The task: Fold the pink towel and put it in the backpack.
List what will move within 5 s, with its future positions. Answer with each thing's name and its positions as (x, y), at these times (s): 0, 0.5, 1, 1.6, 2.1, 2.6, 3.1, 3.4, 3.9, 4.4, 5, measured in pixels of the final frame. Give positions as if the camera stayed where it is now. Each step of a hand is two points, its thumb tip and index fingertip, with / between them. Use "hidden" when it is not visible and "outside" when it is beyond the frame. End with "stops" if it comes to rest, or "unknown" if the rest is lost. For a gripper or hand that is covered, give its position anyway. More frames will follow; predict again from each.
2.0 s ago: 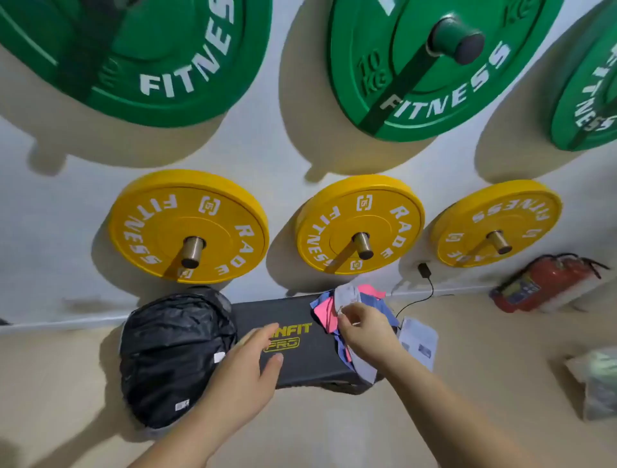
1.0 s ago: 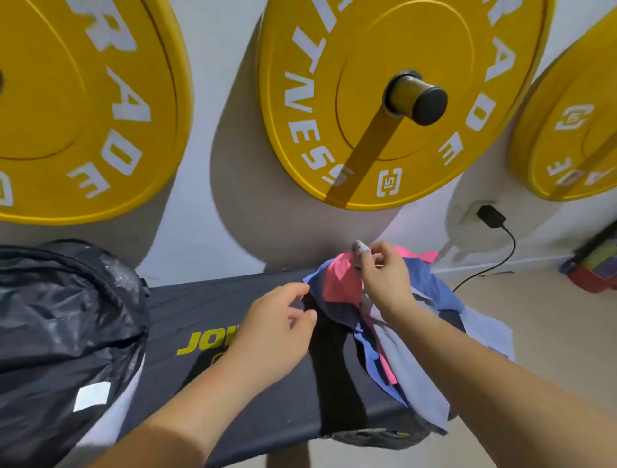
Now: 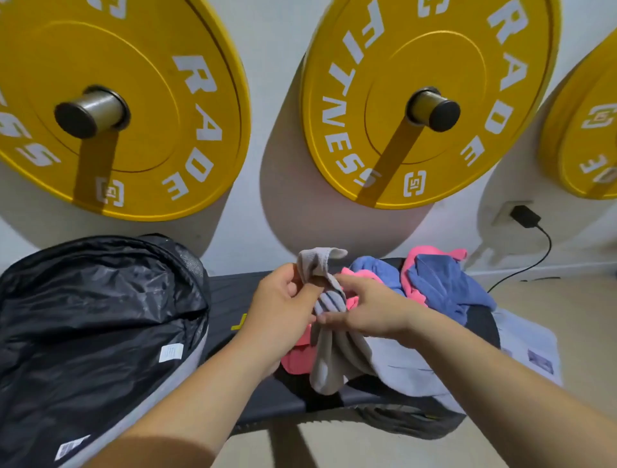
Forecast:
pink towel: (303, 352) (345, 306) (343, 306) (274, 354) (284, 330) (296, 341) (265, 363) (307, 348) (261, 335) (302, 376) (281, 323)
gray towel: (352, 347) (431, 313) (376, 297) stops
left hand: (321, 278)/(324, 279) (325, 348)/(327, 313) (286, 322)/(286, 323) (250, 253)/(250, 251) (260, 268)/(266, 271) (256, 259)/(263, 266) (223, 265)/(223, 266) (286, 303)/(286, 284) (178, 243)/(187, 243) (281, 299)/(289, 286) (241, 290)/(235, 289)
right hand: (325, 318)/(319, 300) (403, 280)/(407, 273) (382, 342)/(379, 324) (281, 312)/(281, 260) (271, 339)/(288, 324) (279, 317)/(317, 316) (301, 295)/(321, 320) (291, 288)/(296, 310) (316, 338)/(337, 354) (304, 303)/(317, 335) (326, 278)/(316, 287)

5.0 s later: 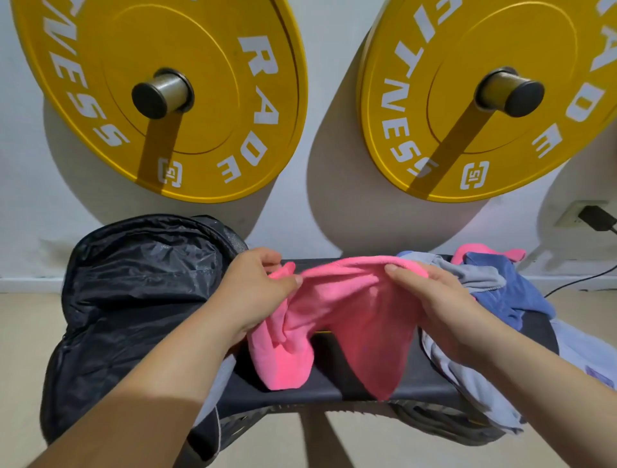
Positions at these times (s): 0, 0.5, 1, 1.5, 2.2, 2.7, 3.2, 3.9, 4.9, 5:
pink towel: (337, 309) (350, 357) (350, 357) (346, 357) (335, 306) (321, 319) (322, 309) (321, 316) (315, 294) (314, 291)
left hand: (295, 274)/(289, 272) (349, 281)/(356, 288) (342, 269)/(346, 281) (346, 274)/(360, 284) (321, 236)/(326, 236) (286, 227)/(289, 231) (263, 230)/(271, 234) (280, 250)/(285, 254) (252, 223)/(259, 225) (254, 223)/(261, 224)
right hand: (385, 267)/(372, 275) (358, 272)/(352, 285) (350, 277)/(349, 291) (356, 279)/(340, 288) (354, 315)/(356, 310) (394, 320)/(400, 311) (391, 324)/(399, 315) (374, 292)/(375, 295) (423, 274)/(431, 285) (433, 270)/(438, 283)

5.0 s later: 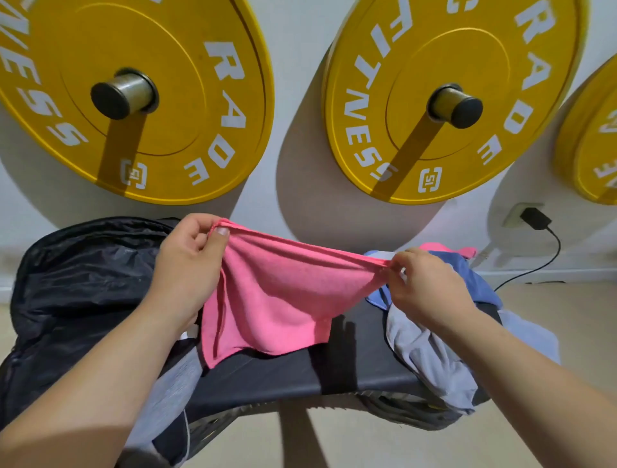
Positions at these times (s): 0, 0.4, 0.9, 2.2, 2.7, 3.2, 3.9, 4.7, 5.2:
pink towel: (281, 290) (313, 287) (325, 289) (313, 297) (314, 366) (309, 361) (315, 305) (309, 239) (297, 302)
left hand: (221, 225)/(228, 226) (220, 233)/(230, 230) (237, 244)/(242, 252) (230, 243)/(243, 252) (326, 272)/(342, 280) (320, 279)/(329, 291) (280, 250)/(289, 254) (272, 203)/(280, 203) (278, 336)/(279, 333)
right hand: (392, 267)/(396, 279) (404, 237)/(410, 223) (430, 227)/(430, 228) (401, 247)/(400, 253) (329, 273)/(328, 281) (338, 259)/(317, 275) (353, 262)/(349, 260) (343, 206)/(345, 208) (334, 347)/(334, 343)

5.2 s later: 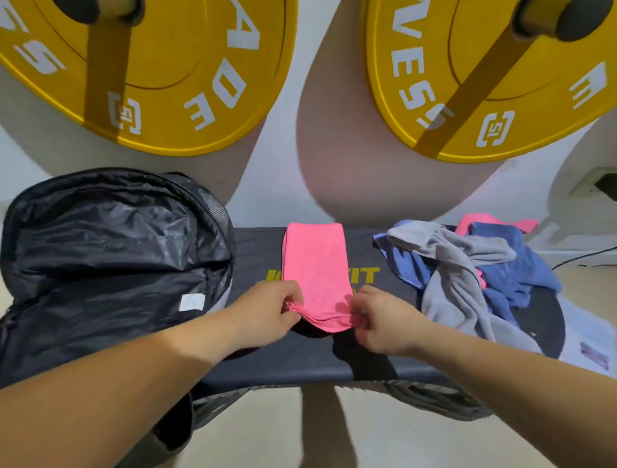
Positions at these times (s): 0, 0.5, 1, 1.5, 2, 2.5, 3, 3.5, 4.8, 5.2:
pink towel: (318, 275) (320, 306) (319, 303) (319, 300) (318, 297) (319, 299) (319, 303) (319, 311) (319, 317) (326, 321)
left hand: (295, 313)/(296, 311) (285, 355)/(267, 368) (296, 350)/(299, 343) (294, 374)/(302, 365) (303, 352)/(307, 346) (300, 341)/(307, 338) (306, 357)/(309, 346) (295, 342)/(299, 330) (304, 340)/(306, 330) (320, 350)/(313, 329)
right hand: (361, 330)/(361, 325) (350, 351)/(373, 365) (341, 351)/(345, 343) (335, 341)/(351, 350) (346, 362)/(343, 352) (344, 336)/(349, 343) (340, 370)/(339, 341) (338, 340)/(348, 337) (343, 346)/(344, 319) (335, 305)/(353, 317)

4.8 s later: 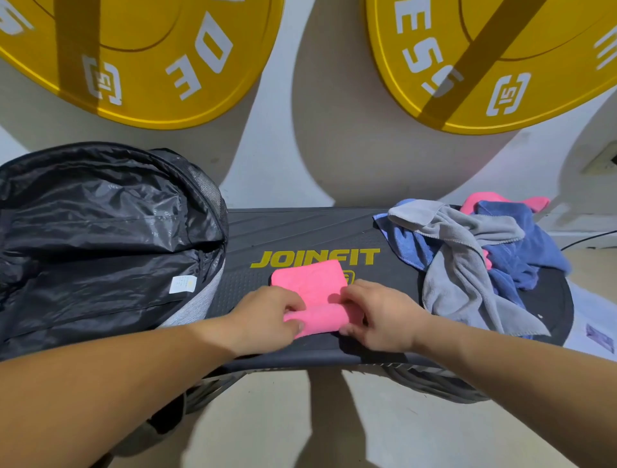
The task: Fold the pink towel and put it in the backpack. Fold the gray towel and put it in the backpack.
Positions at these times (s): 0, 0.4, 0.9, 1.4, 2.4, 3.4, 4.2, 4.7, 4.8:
pink towel: (315, 299) (322, 303) (313, 310) (308, 306) (155, 286) (191, 280) (185, 266) stops
gray towel: (464, 270) (464, 270) (464, 270) (464, 270) (464, 270) (464, 270) (482, 300) (487, 287) (470, 281)
left hand: (299, 322)/(302, 313) (316, 333)/(309, 312) (296, 300)/(294, 305) (308, 321)/(289, 302) (166, 272)/(150, 281) (188, 272)/(178, 281) (355, 275)/(360, 283) (375, 263)/(376, 260) (372, 233)/(369, 246)
right hand: (340, 329)/(341, 302) (332, 287)/(351, 299) (326, 284)/(338, 288) (303, 282)/(321, 268) (189, 232)/(207, 219) (209, 236)/(222, 230) (463, 237)/(472, 228) (414, 196)/(417, 208) (376, 192)/(387, 203)

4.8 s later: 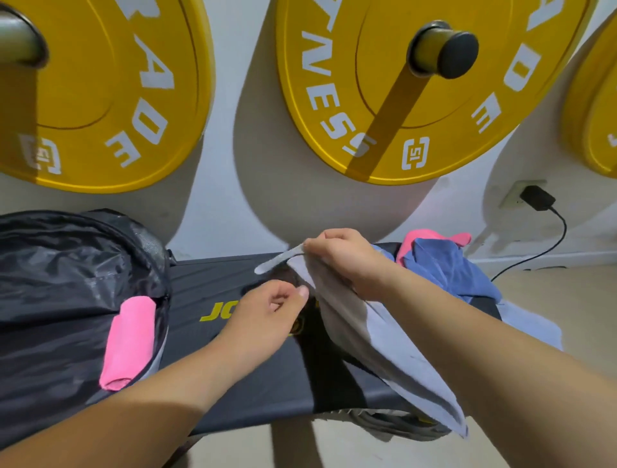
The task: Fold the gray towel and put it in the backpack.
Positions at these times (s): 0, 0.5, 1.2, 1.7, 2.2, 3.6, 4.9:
gray towel: (366, 333) (269, 369) (226, 414) (217, 386) (270, 356) (255, 362) (229, 381)
left hand: (302, 284)/(302, 296) (228, 261)/(229, 260) (224, 321)/(254, 348) (232, 309)/(198, 348) (210, 329)/(203, 327) (208, 278)/(205, 303) (232, 296)/(255, 297)
right hand: (305, 246)/(315, 255) (235, 307)/(239, 324) (250, 309)/(253, 338) (244, 315)/(257, 317) (380, 258)/(380, 280) (314, 261)/(319, 279) (242, 303)/(236, 283)

